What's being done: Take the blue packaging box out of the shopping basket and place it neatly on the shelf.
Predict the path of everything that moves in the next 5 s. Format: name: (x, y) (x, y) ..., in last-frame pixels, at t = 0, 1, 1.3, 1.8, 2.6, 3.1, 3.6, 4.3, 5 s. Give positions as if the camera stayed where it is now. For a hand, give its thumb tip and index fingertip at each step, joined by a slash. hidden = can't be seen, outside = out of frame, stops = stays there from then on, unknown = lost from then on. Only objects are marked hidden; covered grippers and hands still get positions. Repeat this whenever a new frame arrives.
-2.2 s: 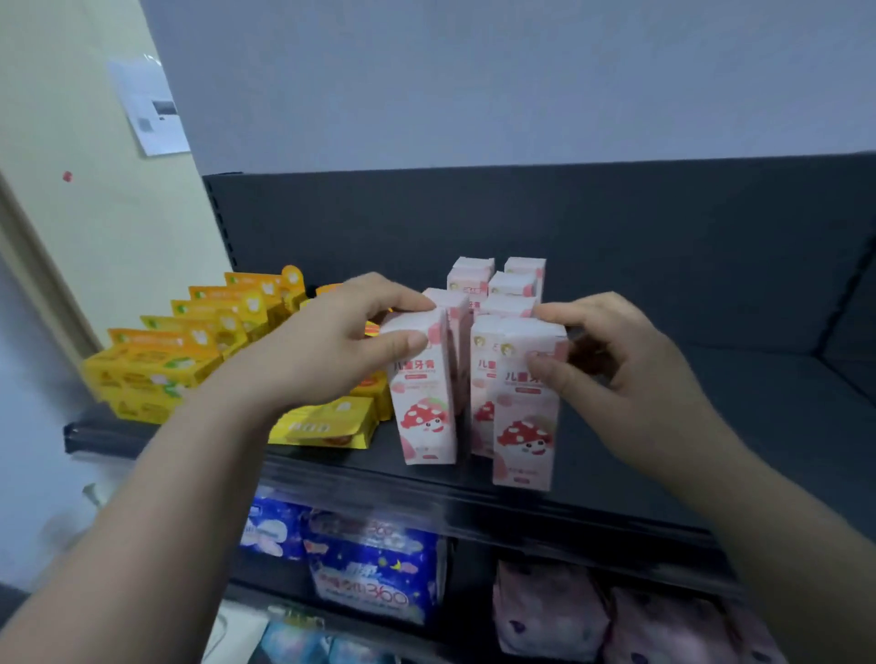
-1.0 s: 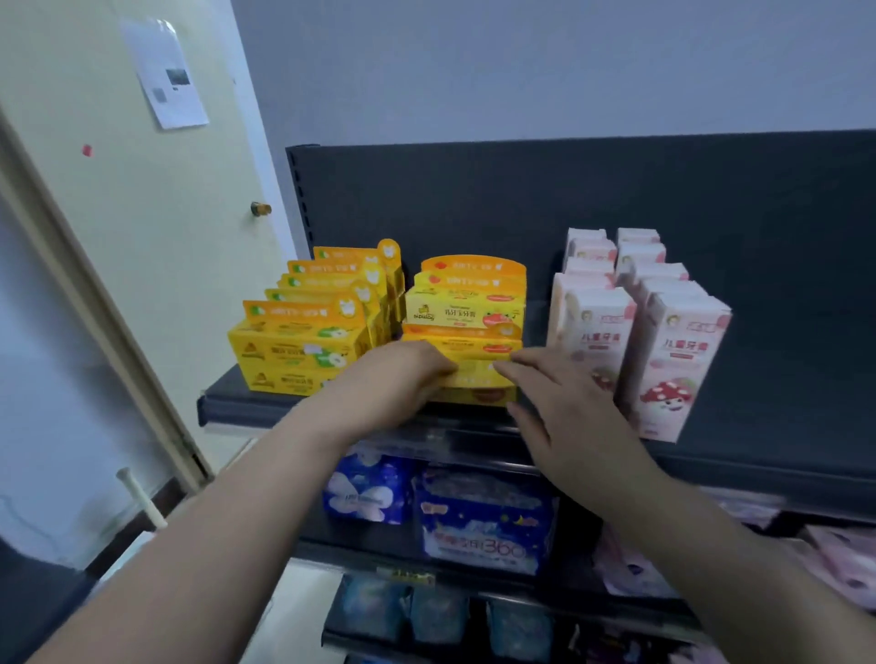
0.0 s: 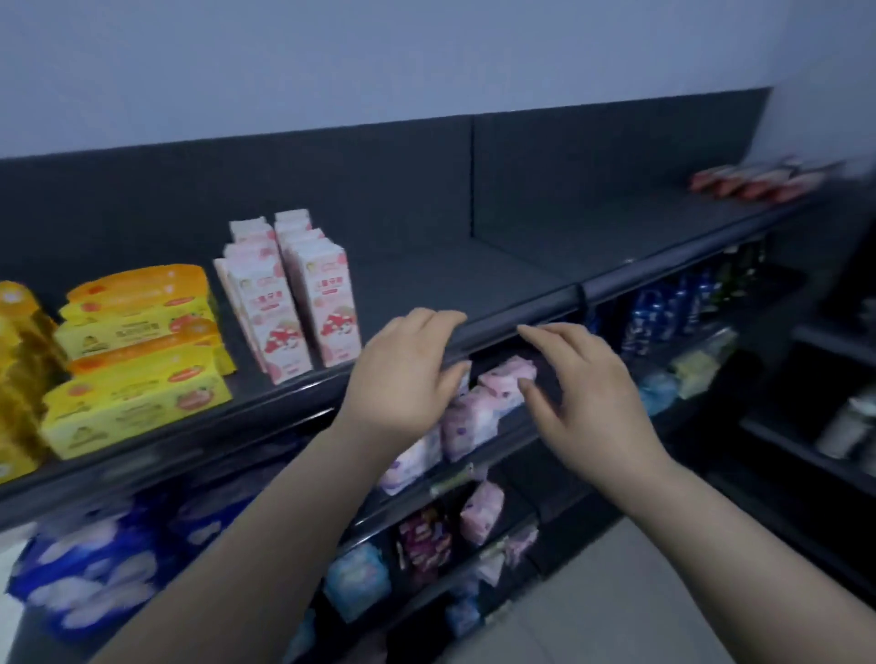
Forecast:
blue toothpaste box: hidden outside outside outside outside outside outside (486, 277) (372, 327)
blue toothpaste box: hidden outside outside outside outside outside outside (623, 271) (421, 245)
left hand: (465, 358)/(460, 314) outside outside outside outside outside outside (565, 274)/(538, 249) (430, 291)/(409, 272)
right hand: (523, 382)/(523, 328) outside outside outside outside outside outside (698, 261)/(687, 232) (501, 220)/(485, 193)

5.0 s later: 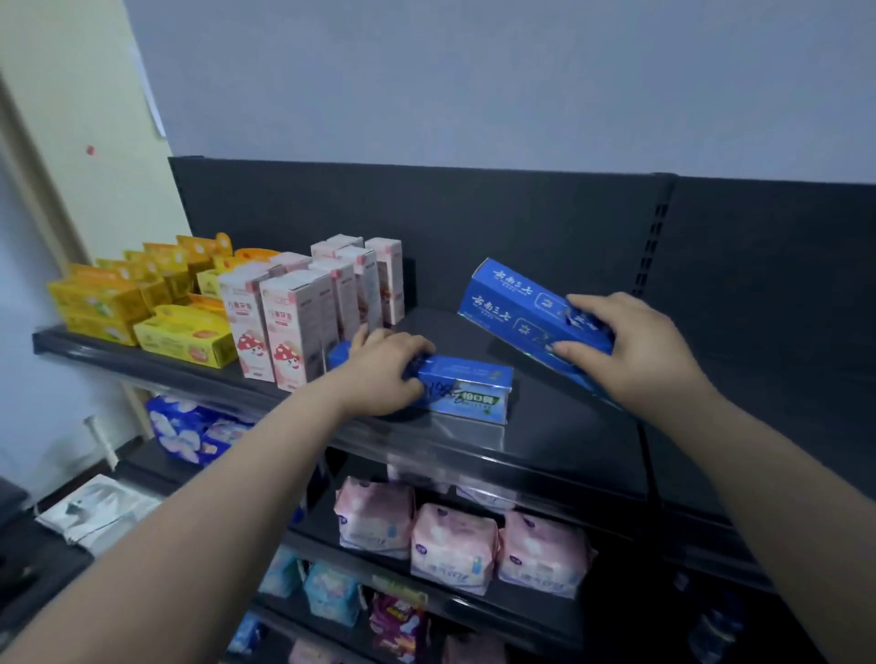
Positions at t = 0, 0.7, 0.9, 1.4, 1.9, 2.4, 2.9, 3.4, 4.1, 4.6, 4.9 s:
blue toothpaste box: (541, 326) (446, 353) stops
left hand: (422, 382)/(433, 349) (398, 378)/(422, 346) (461, 399)/(489, 358) outside unknown
right hand: (555, 343)/(567, 296) (465, 337)/(475, 303) (536, 389)/(562, 340) unknown

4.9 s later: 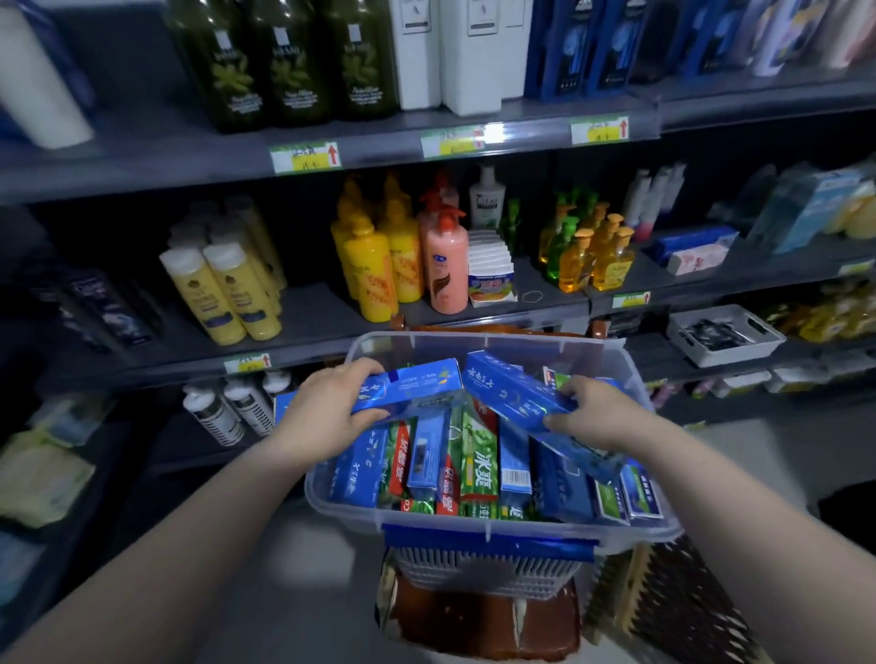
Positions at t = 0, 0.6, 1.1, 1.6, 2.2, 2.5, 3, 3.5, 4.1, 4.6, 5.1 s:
blue toothpaste box: (376, 393) outside hidden hidden hidden hidden hidden hidden hidden hidden hidden
blue toothpaste box: (534, 407) (240, 420) hidden hidden hidden hidden hidden hidden hidden hidden hidden
left hand: (390, 405)/(384, 368) outside unknown
right hand: (541, 415)/(559, 396) (242, 446)/(259, 424) unknown

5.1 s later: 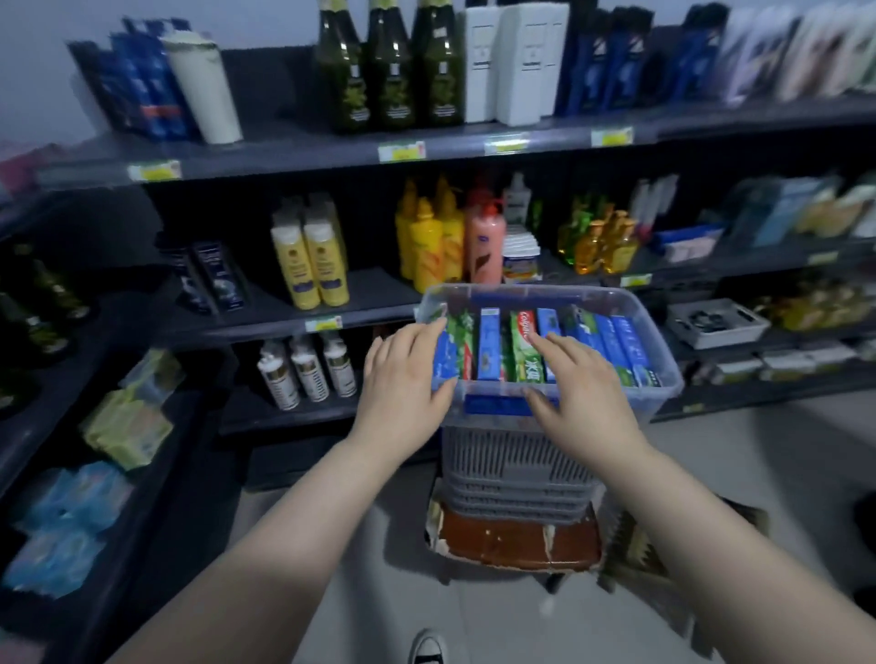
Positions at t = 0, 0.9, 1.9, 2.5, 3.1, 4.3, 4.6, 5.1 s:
blue and green toothpaste box: (489, 344) (489, 344) (489, 344) (488, 344) (466, 291) hidden hidden hidden
blue and green toothpaste box: (549, 329) (549, 329) (549, 329) (550, 342) (532, 276) outside outside hidden
left hand: (452, 376)/(440, 317) (520, 331)/(525, 299) (536, 327)/(540, 316) (504, 346)/(480, 320) (461, 289)/(463, 289) unknown
right hand: (524, 384)/(532, 332) (574, 353)/(598, 350) (561, 350)/(574, 330) (529, 329)/(546, 310) (534, 264)/(530, 259) outside unknown

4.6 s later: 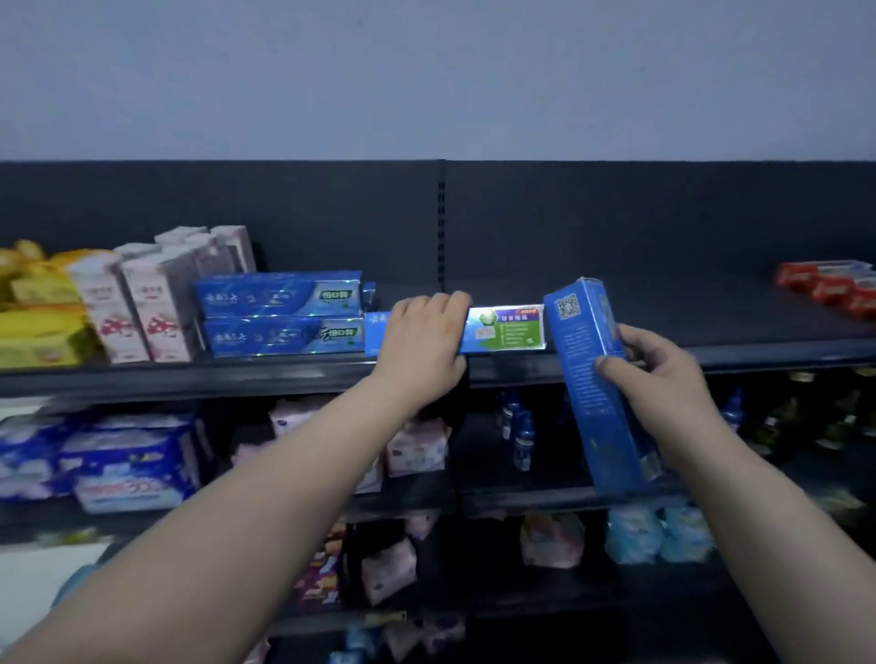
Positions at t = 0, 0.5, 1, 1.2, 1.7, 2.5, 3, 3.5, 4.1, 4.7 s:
blue and green toothpaste box: (463, 330) (471, 319) (462, 309) (464, 325) (455, 304) stops
blue and green toothpaste box: (602, 385) (576, 284) (562, 275) (554, 284) (539, 251) (473, 304) (457, 312) (469, 331) stops
left hand: (448, 349)/(456, 311) (486, 333)/(465, 306) (457, 324)/(456, 291) (466, 329)/(451, 304) (516, 228)/(492, 232) (439, 301)/(426, 287) (465, 342)/(454, 312) (685, 517)/(686, 467) unknown
right hand: (599, 359)/(594, 331) (577, 275)/(573, 256) (560, 264)/(562, 249) (546, 274)/(549, 258) (523, 260)/(523, 229) (509, 315)/(498, 290) (507, 338)/(515, 301) (787, 589)/(837, 528) unknown

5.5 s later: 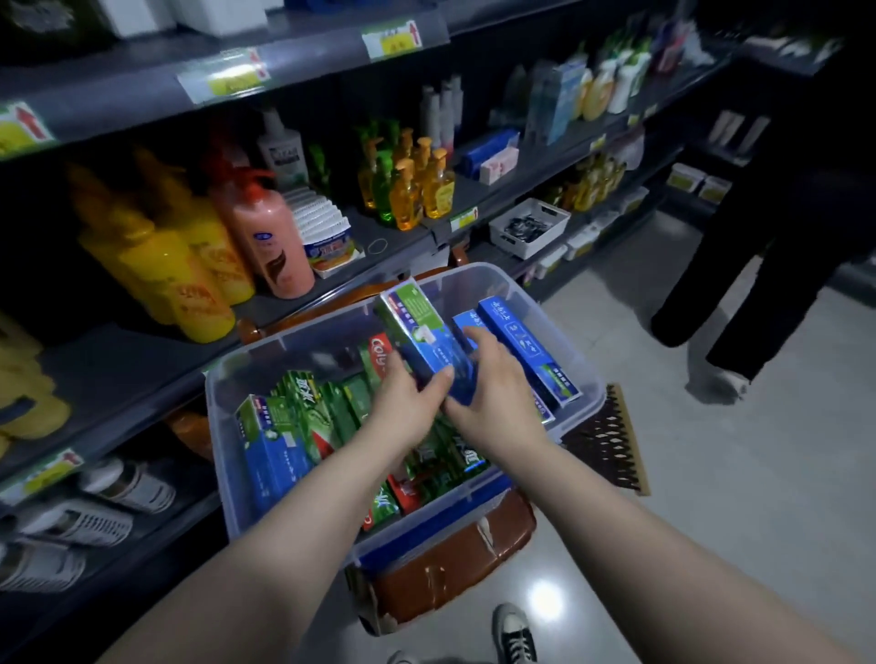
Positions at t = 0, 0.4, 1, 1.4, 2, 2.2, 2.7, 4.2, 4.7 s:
blue and green toothpaste box: (428, 340) (383, 348) (187, 476) hidden hidden hidden hidden hidden hidden
blue and green toothpaste box: (474, 331) (472, 357) (321, 337) outside hidden hidden hidden hidden hidden
left hand: (453, 366)/(419, 349) (400, 348)/(354, 325) (192, 489)/(172, 463) unknown
right hand: (440, 387)/(464, 325) (499, 390)/(509, 369) (359, 352)/(339, 342) outside unknown

